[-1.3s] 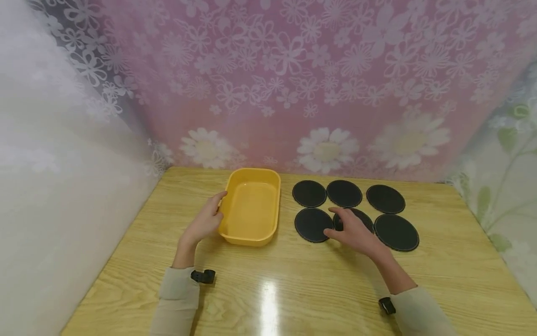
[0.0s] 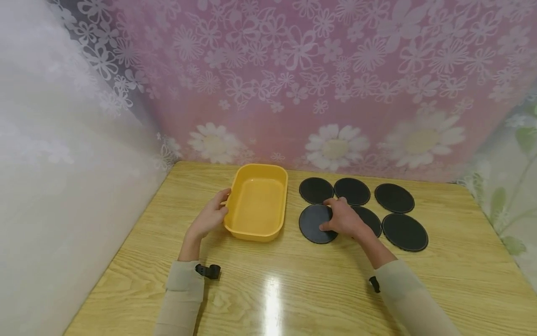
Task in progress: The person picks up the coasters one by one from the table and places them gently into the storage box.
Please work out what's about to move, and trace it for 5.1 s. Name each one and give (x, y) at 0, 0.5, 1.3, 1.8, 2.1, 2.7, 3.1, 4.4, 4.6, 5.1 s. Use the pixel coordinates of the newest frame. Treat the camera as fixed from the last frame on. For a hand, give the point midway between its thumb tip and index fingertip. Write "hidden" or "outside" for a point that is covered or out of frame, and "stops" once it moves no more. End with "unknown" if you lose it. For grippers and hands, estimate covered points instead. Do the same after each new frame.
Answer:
round black coaster: (318, 224) (320, 223) (297, 201) (273, 199) (262, 204) (256, 204) stops
right hand: (326, 214) (332, 208) (317, 191) (289, 190) (275, 194) (271, 199) (273, 199) (273, 189) (286, 185) (332, 189)

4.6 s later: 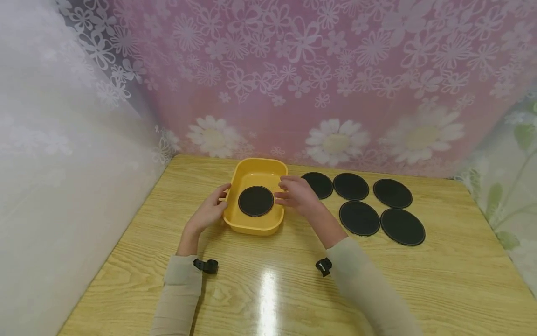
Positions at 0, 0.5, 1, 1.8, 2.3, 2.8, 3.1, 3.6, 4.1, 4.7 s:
round black coaster: (359, 217) (359, 217) (359, 217) (360, 218) (355, 220) (356, 220) (355, 217) (342, 211) (322, 200) (284, 191)
right hand: (286, 180) (333, 184) (364, 200) (370, 213) (365, 215) (371, 208) (372, 205) (362, 203) (344, 199) (305, 192)

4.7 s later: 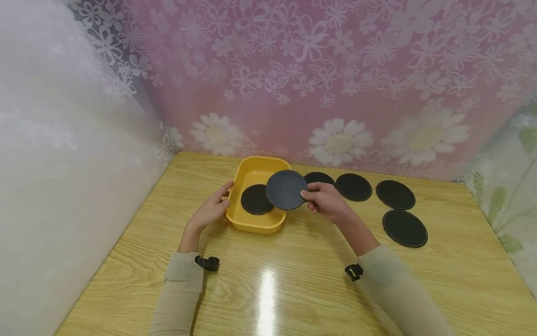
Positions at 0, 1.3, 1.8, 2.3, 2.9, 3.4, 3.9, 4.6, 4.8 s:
round black coaster: (287, 189) (257, 192) (257, 193) stops
right hand: (308, 191) (273, 193) (277, 192) (274, 192) (274, 193) (287, 179) (326, 177) stops

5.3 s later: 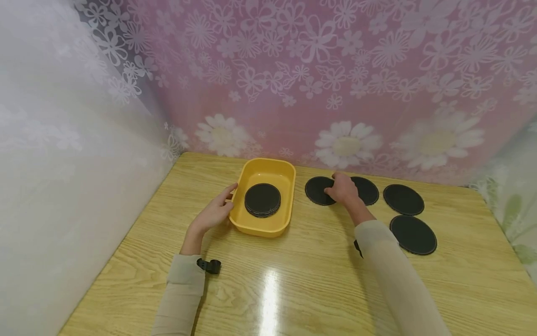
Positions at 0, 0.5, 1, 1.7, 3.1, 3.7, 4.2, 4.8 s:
round black coaster: (322, 190) (325, 191) (328, 191) (330, 196) (304, 192) (276, 190) (260, 193) (261, 194)
right hand: (334, 182) (337, 182) (341, 180) (346, 188) (327, 191) (295, 187) (279, 189) (279, 199)

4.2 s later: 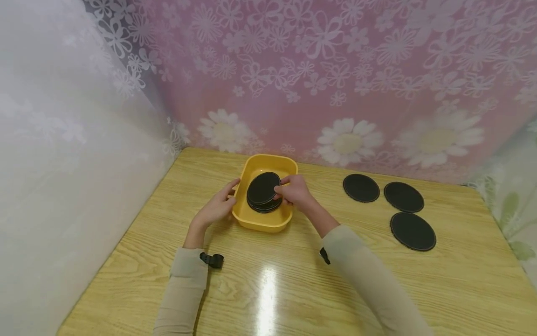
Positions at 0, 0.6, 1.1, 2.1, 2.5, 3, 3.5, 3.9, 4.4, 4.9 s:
right hand: (282, 185) (281, 195) (285, 197) (283, 195) (282, 195) (281, 191) (285, 191) (331, 193) (404, 210) (422, 224)

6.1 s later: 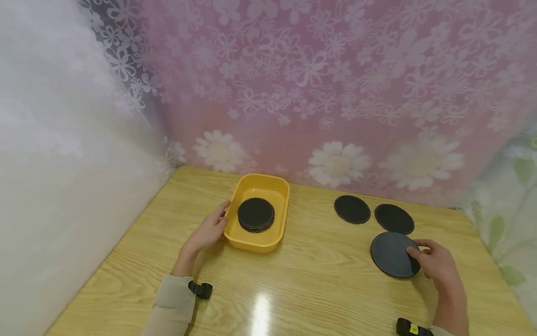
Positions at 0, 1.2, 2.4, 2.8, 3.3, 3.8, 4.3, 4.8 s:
round black coaster: (395, 255) (359, 230) (312, 217) (286, 208) (262, 206) (254, 209) stops
right hand: (415, 241) (383, 236) (335, 217) (308, 205) (281, 202) (274, 205) (277, 211) (274, 211)

